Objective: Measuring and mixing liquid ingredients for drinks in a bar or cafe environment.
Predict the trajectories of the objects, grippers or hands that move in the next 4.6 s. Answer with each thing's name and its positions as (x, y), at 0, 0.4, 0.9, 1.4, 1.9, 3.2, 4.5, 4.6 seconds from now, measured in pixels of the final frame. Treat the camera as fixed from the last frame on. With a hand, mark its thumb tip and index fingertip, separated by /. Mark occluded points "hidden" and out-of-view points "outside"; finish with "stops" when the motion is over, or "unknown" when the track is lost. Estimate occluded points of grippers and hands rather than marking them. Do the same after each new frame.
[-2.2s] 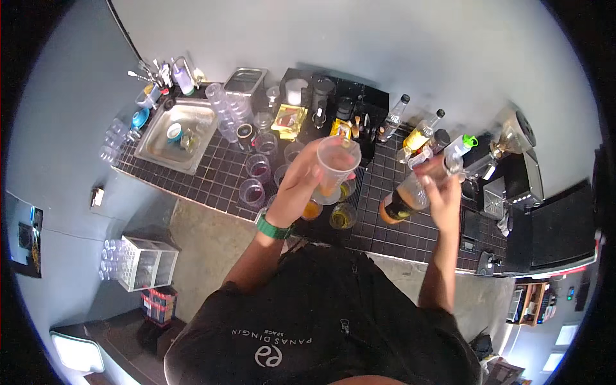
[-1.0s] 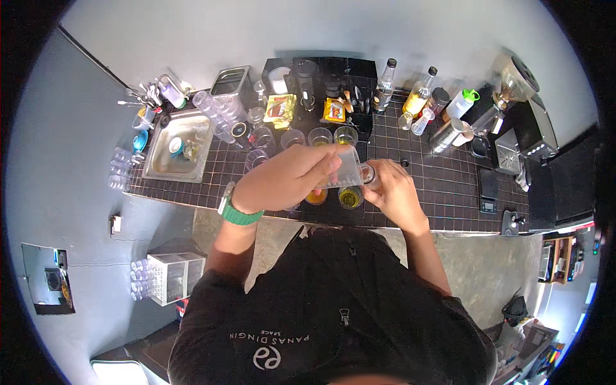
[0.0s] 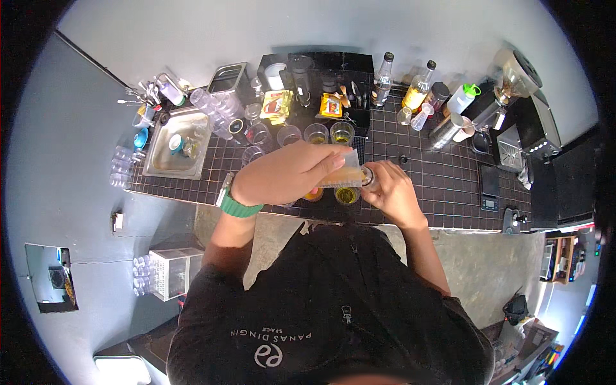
clear plastic measuring cup: (338, 170) (347, 172) (292, 166) (300, 160) (302, 159) (371, 126) (377, 112) (376, 113)
glass bottle of orange syrup: (371, 179) (376, 182) (419, 194) (433, 201) (430, 201) (425, 87) (446, 53) (446, 54)
left hand: (341, 158)/(344, 154) (342, 169)/(359, 154) (290, 165)/(293, 156) (299, 159)/(300, 151) (306, 161)/(305, 153) (363, 131)/(361, 97) (370, 118)/(359, 82) (367, 117)/(359, 82)
right hand: (366, 191)/(369, 167) (366, 190)/(371, 167) (417, 181)/(423, 168) (436, 188)/(443, 177) (433, 187)/(439, 178) (423, 97)/(411, 68) (431, 72)/(415, 45) (431, 74)/(415, 45)

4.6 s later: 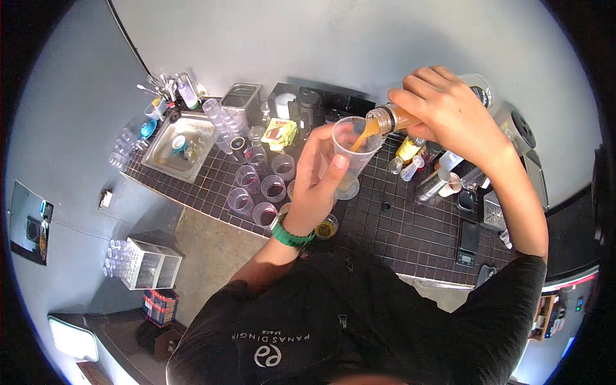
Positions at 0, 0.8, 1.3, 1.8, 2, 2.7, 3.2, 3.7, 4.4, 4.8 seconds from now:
clear plastic measuring cup: (353, 154) (308, 176) (278, 178) (329, 163) (331, 160) (283, 160) (279, 166) (293, 165) (295, 163) (289, 180)
glass bottle of orange syrup: (428, 109) (380, 165) (444, 197) (492, 191) (475, 192) (418, 202) (433, 236) (431, 240) (422, 238) (412, 209)
left hand: (343, 156)/(345, 125) (278, 179)/(298, 144) (247, 167)/(265, 140) (298, 143)/(331, 126) (309, 159)/(335, 131) (271, 160)/(277, 141) (275, 165)/(283, 158) (296, 166)/(299, 157) (297, 170)/(301, 158) (280, 171)/(287, 162)
right hand: (413, 126)/(400, 98) (360, 177)/(376, 140) (448, 209)/(469, 209) (484, 211)/(499, 213) (467, 204)/(484, 187) (419, 195)/(422, 185) (440, 220)/(444, 212) (437, 224)/(442, 217) (427, 222)/(432, 217) (408, 195)/(414, 186)

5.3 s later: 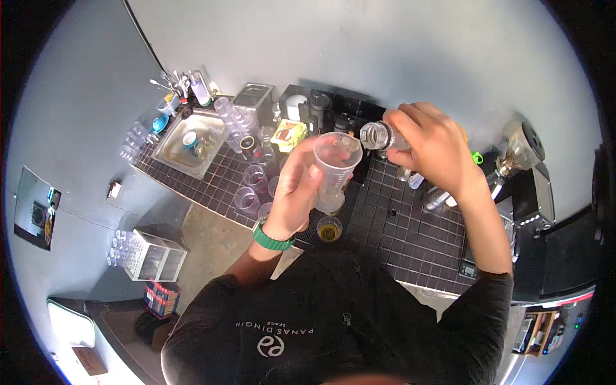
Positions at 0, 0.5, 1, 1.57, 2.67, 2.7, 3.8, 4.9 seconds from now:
clear plastic measuring cup: (335, 170) (345, 137) (347, 132) (345, 132) (310, 233) (310, 234) (312, 226) (336, 179)
glass bottle of orange syrup: (404, 141) (431, 97) (435, 85) (431, 85) (421, 242) (422, 243) (410, 243) (399, 156)
left hand: (316, 167)/(329, 135) (324, 132)/(338, 100) (325, 123)/(340, 91) (325, 124)/(336, 90) (308, 238)/(309, 221) (310, 239)/(310, 222) (321, 235)/(326, 221) (327, 179)/(330, 152)
right hand: (397, 154)/(391, 121) (410, 107)/(406, 79) (414, 103)/(407, 68) (413, 99)/(405, 68) (422, 225)/(427, 220) (423, 226)/(428, 221) (412, 227)/(416, 221) (392, 168)/(387, 145)

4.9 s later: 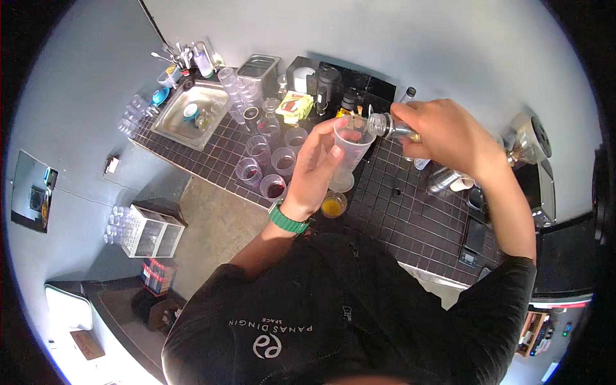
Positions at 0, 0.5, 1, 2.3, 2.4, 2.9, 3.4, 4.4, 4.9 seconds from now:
clear plastic measuring cup: (350, 149) (350, 146) (347, 146) (325, 163) (324, 164) (326, 159) (325, 164) (357, 162) (358, 162)
glass bottle of orange syrup: (416, 130) (431, 123) (430, 125) (438, 234) (438, 233) (427, 229) (420, 227) (429, 165) (443, 159)
left hand: (341, 148)/(345, 121) (336, 144)/(341, 111) (334, 144)/(341, 112) (329, 167)/(336, 152) (328, 169)/(334, 156) (327, 170)/(336, 163) (325, 162)/(330, 154) (348, 166)/(354, 138) (352, 166)/(356, 136)
right hand: (408, 142)/(404, 118) (418, 133)/(409, 110) (415, 135)/(405, 109) (444, 215)/(448, 214) (444, 215)/(449, 214) (434, 211)/(438, 210) (424, 207)/(429, 204) (410, 176)/(409, 150) (417, 173)/(416, 149)

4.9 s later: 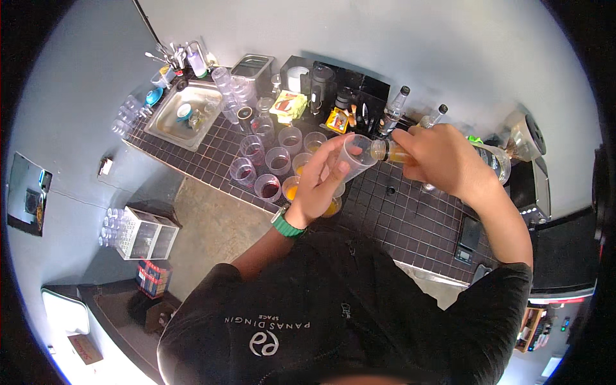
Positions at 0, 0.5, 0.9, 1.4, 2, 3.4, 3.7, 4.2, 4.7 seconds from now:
clear plastic measuring cup: (353, 161) (352, 154) (359, 157) (325, 136) (327, 142) (303, 159) (312, 169) (311, 167) (293, 189)
glass bottle of orange syrup: (438, 157) (418, 154) (409, 175) (426, 231) (428, 239) (419, 216) (415, 208) stops
left hand: (347, 165)/(351, 135) (339, 154)/(349, 129) (345, 154)/(357, 131) (320, 131)/(329, 125) (326, 145)/(333, 136) (299, 161)/(292, 140) (310, 177)/(304, 150) (311, 181)/(305, 151) (294, 204)/(287, 173)
right hand: (412, 171)/(410, 147) (402, 167)/(404, 142) (394, 169)/(398, 153) (429, 209)/(433, 206) (434, 219)/(438, 216) (427, 206)/(431, 204) (423, 200)/(430, 198) (398, 213)/(409, 210) (384, 195)/(385, 192)

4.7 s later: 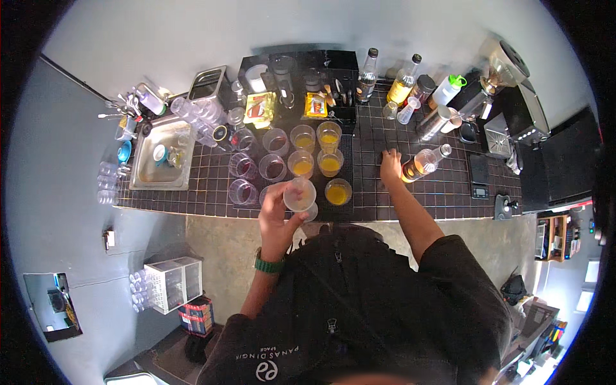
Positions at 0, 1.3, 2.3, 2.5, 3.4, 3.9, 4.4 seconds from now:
clear plastic measuring cup: (301, 198) (407, 152) stops
left hand: (308, 213)/(289, 184) (411, 165)/(399, 136) (420, 156)/(412, 144) stops
right hand: (384, 159)/(384, 155) (431, 146)/(436, 141) (430, 145)/(429, 139) (427, 147)/(428, 139) (427, 147)/(427, 134) (422, 148)/(426, 134) (422, 150)/(424, 133)

